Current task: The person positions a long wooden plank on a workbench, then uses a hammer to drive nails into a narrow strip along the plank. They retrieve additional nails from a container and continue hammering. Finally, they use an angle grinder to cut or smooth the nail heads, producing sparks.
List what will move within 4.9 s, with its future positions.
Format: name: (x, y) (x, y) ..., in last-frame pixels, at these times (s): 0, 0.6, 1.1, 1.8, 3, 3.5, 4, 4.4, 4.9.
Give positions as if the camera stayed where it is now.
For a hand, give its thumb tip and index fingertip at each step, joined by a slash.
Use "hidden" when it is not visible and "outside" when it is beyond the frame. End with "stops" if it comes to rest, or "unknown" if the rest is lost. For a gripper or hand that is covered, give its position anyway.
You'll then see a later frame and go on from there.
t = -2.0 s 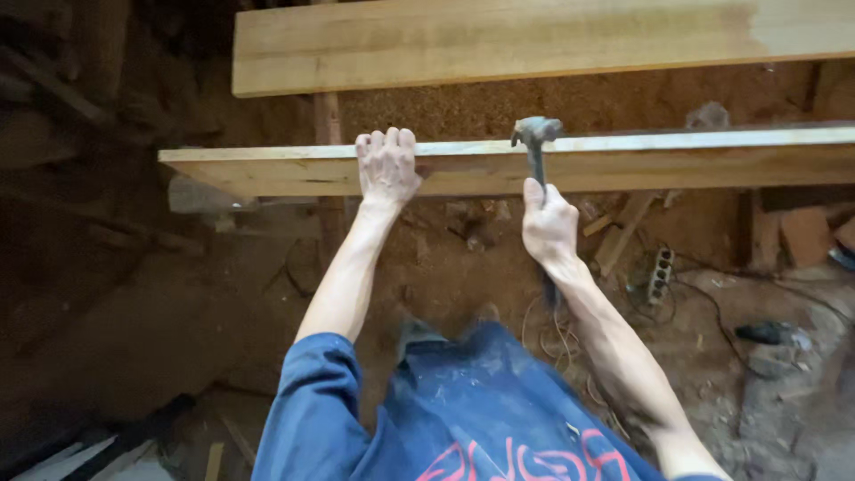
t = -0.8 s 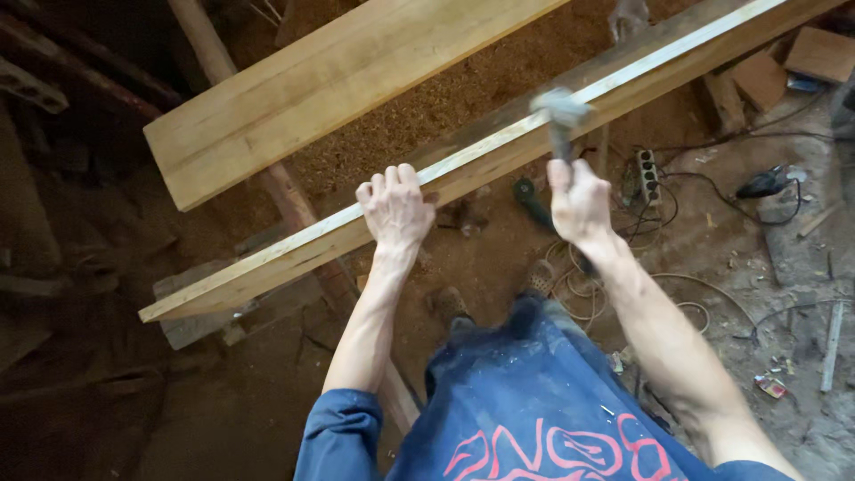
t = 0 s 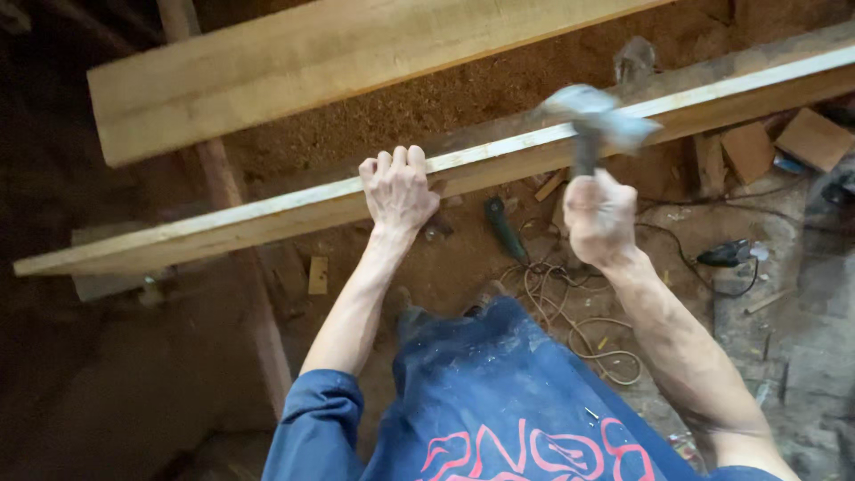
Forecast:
claw hammer: (585, 160) (582, 157) (557, 179) (607, 168) (704, 172) (788, 143) (821, 130) (851, 109) outside
left hand: (425, 182)/(418, 162) (437, 176)/(424, 160) (468, 176)/(448, 163) (503, 178)/(496, 165) (559, 153)/(567, 143) (580, 151)/(588, 140) (694, 125)/(706, 109) (715, 116)/(731, 98) (745, 112)/(742, 95)
right hand: (560, 185)/(555, 202) (572, 182)/(566, 208) (558, 196)/(562, 211) (615, 189)/(611, 211) (697, 183)/(682, 203) (767, 163)/(737, 195) (831, 151)/(807, 172) outside/(842, 159) outside

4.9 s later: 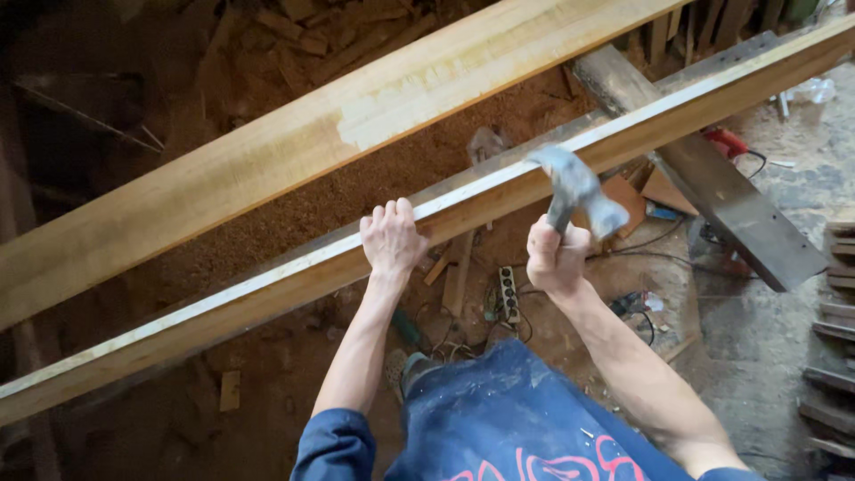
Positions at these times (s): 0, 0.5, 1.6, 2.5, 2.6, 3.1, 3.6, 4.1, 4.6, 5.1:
claw hammer: (562, 214) (516, 189) (558, 204) (680, 192) (740, 203) (650, 189) (746, 147) (662, 192) (767, 183) (678, 174)
left hand: (426, 222)/(406, 215) (422, 225)/(414, 211) (437, 211)/(426, 207) (479, 222)/(469, 218) (495, 219)/(491, 216) (532, 211)/(531, 202) (529, 208)/(531, 198) (538, 208)/(538, 198) (534, 203)/(536, 195) (545, 196)/(537, 191)
right hand: (523, 221)/(525, 237) (530, 217)/(532, 237) (560, 221)/(556, 244) (660, 222)/(642, 225) (676, 229)/(664, 224) (664, 198)/(673, 200) (688, 185)/(689, 194) (673, 203)/(680, 213) (687, 202)/(687, 209) (689, 182)/(688, 206)

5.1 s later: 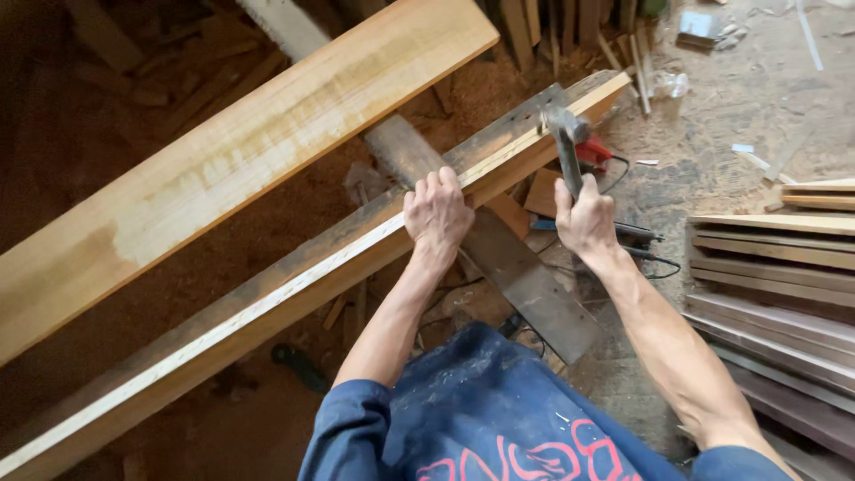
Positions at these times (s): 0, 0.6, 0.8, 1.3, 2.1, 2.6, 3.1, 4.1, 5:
claw hammer: (570, 163) (699, 129) (680, 112) (751, 123) (433, 323) outside outside outside outside
left hand: (457, 193)/(448, 188) (465, 198)/(447, 197) (467, 198)/(448, 194) (472, 195)/(457, 193) (313, 365)/(274, 380) outside outside outside outside
right hand: (580, 170)/(583, 192) (658, 139)/(649, 157) (649, 141)/(651, 161) (691, 132)/(676, 157) (439, 350)/(447, 330) outside outside outside outside

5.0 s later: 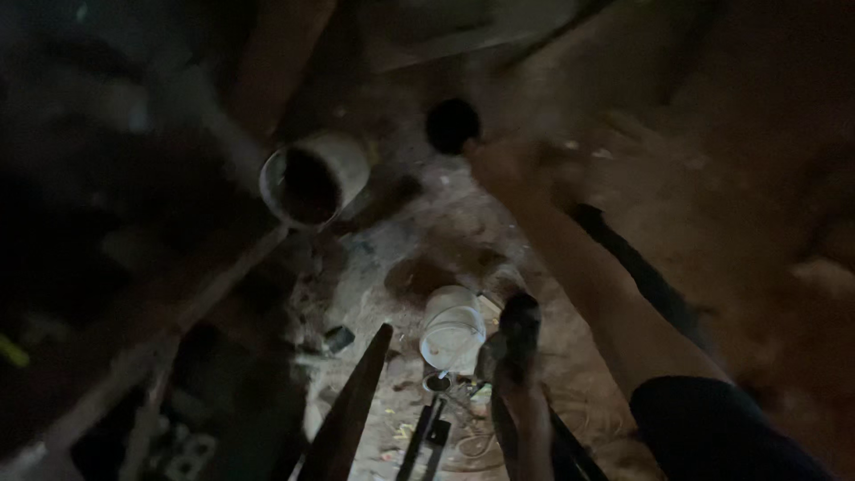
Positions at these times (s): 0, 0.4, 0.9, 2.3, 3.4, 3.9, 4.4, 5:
claw hammer: (520, 354) (544, 369) outside outside hidden outside hidden outside
purple can of nails: (453, 127) outside hidden hidden hidden hidden hidden hidden
left hand: (532, 352)/(525, 355) (604, 380)/(554, 352) outside outside unknown
right hand: (488, 160)/(492, 147) (685, 470)/(695, 460) outside outside outside outside unknown

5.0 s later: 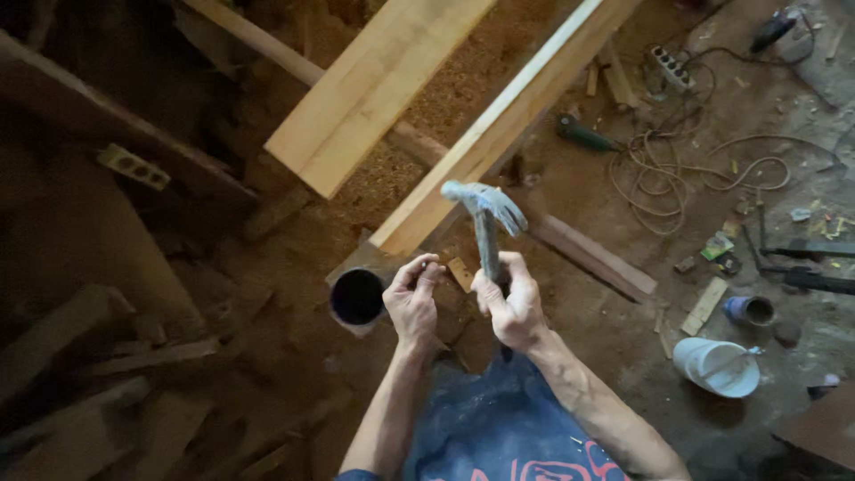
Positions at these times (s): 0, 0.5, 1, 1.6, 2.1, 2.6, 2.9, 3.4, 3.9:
claw hammer: (490, 257) (585, 276) (578, 266) (508, 268) (483, 240) (454, 239) (439, 236) (424, 248) (447, 223)
small metal nail: (436, 266) (499, 271) (442, 284) (336, 239) (348, 239) (350, 238) (349, 238) (338, 249) (351, 236)
left hand: (433, 263)/(432, 254) (504, 256)/(506, 250) (467, 255)/(465, 247) (364, 217)/(361, 209) (388, 210)/(384, 201) (388, 211)/(387, 204) (389, 212)/(388, 203) (392, 212)/(389, 202) (396, 208)/(395, 203)
right hand: (481, 277)/(485, 268) (569, 291)/(578, 279) (567, 286)/(575, 272) (503, 273)/(499, 267) (474, 252)/(474, 240) (447, 248)/(440, 220) (435, 247)/(429, 210) (438, 246)/(421, 211) (444, 230)/(433, 197)

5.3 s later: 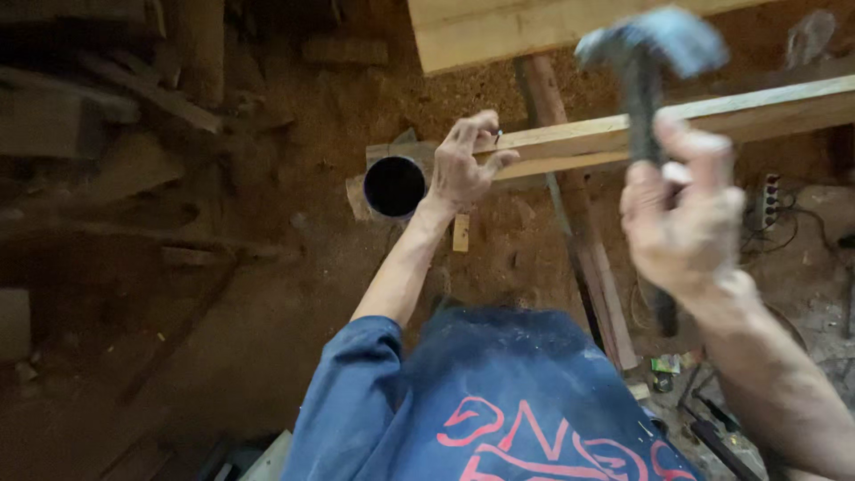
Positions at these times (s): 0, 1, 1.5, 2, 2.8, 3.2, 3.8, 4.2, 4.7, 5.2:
claw hammer: (649, 154) (586, 193) (374, 303) (387, 266) (376, 270) (442, 247) (600, 264) (588, 271) (577, 299) (540, 407)
purple can of nails: (395, 187) (395, 187) (395, 187) (395, 187) (395, 187) (395, 187) (395, 187) (395, 187) (383, 194) (706, 350)
small bunch of metal nails: hidden hidden hidden hidden (424, 209) (449, 242) (573, 253) (555, 252) (558, 278) hidden
left hand: (508, 151)/(492, 126) (499, 172)/(465, 118) (361, 256)/(367, 271) (399, 231)/(386, 233) (363, 224)/(381, 237) (447, 200)/(459, 220) (569, 228)/(578, 233) (479, 196)/(489, 210) (315, 216)/(312, 206) (577, 328)/(580, 315)
right hand: (646, 178)/(666, 147) (581, 225)/(598, 184) (446, 268)/(447, 261) (419, 234)/(425, 225) (422, 218)/(420, 223) (448, 259)/(446, 259) (577, 260)/(581, 256) (563, 260)/(572, 260) (567, 287)/(561, 296) (557, 391)/(546, 395)

